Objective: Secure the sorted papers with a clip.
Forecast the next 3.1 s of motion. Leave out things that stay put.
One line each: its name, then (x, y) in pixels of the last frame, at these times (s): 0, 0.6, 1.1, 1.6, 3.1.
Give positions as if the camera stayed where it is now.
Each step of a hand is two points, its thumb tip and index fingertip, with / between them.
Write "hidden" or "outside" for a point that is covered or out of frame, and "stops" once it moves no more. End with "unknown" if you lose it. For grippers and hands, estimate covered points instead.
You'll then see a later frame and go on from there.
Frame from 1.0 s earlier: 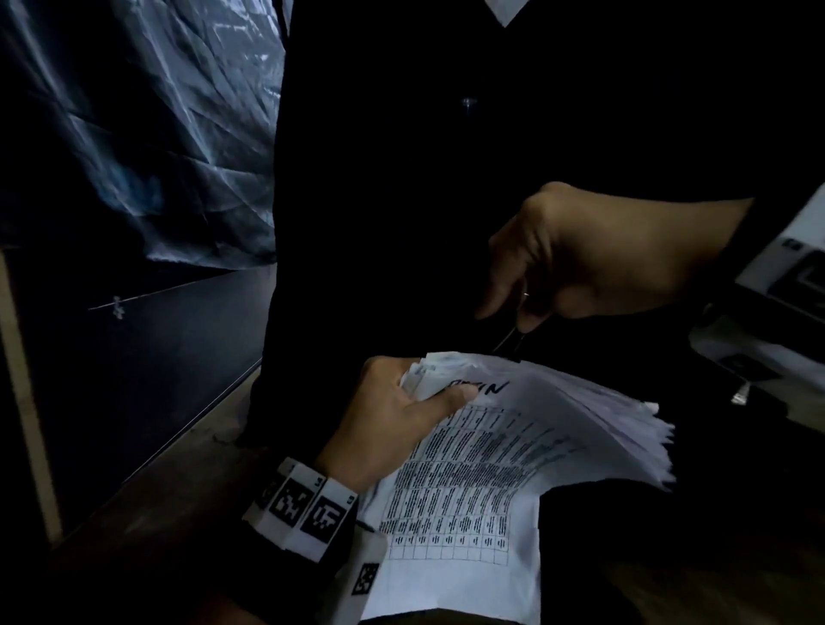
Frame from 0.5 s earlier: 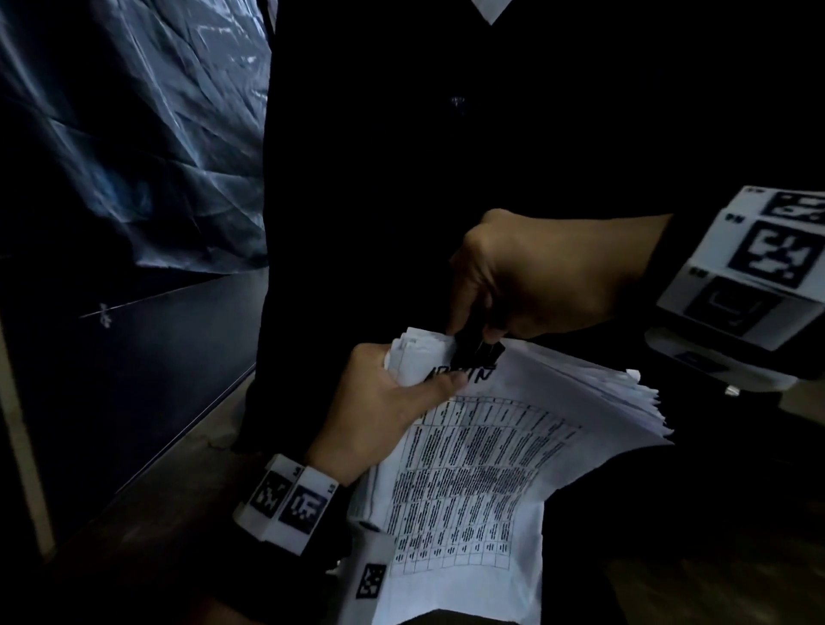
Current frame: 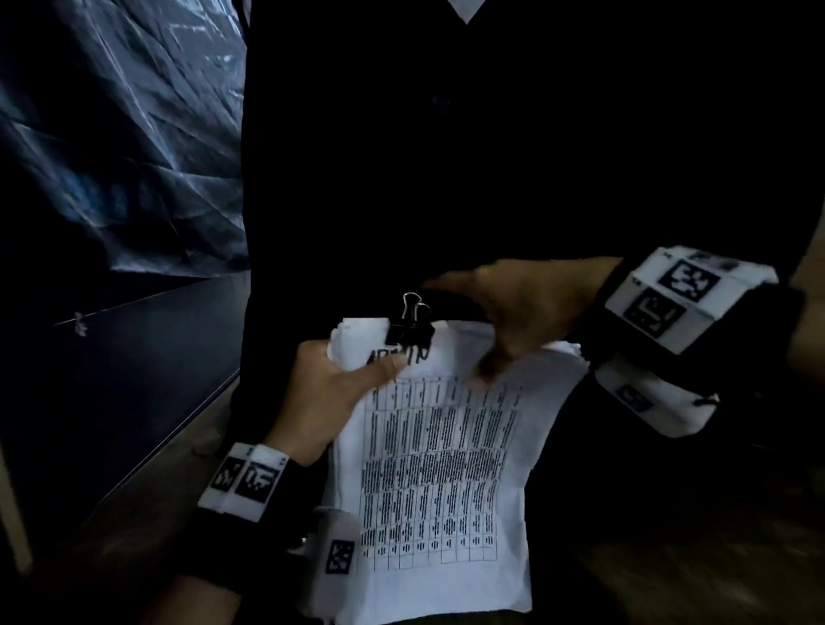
stack of printed papers: (438, 466) (443, 479) (442, 480) (453, 485) (435, 617)
black binder clip: (411, 331) (383, 325) (385, 321) (382, 328) (397, 501)
left hand: (407, 360)/(391, 350) (367, 303)/(357, 274) (368, 273)/(387, 296) (403, 369)/(390, 322) outside/(354, 573)
right hand: (466, 389)/(419, 295) (512, 355)/(510, 351) (516, 352)/(535, 369) (518, 340)/(516, 347) (497, 591)/(506, 592)

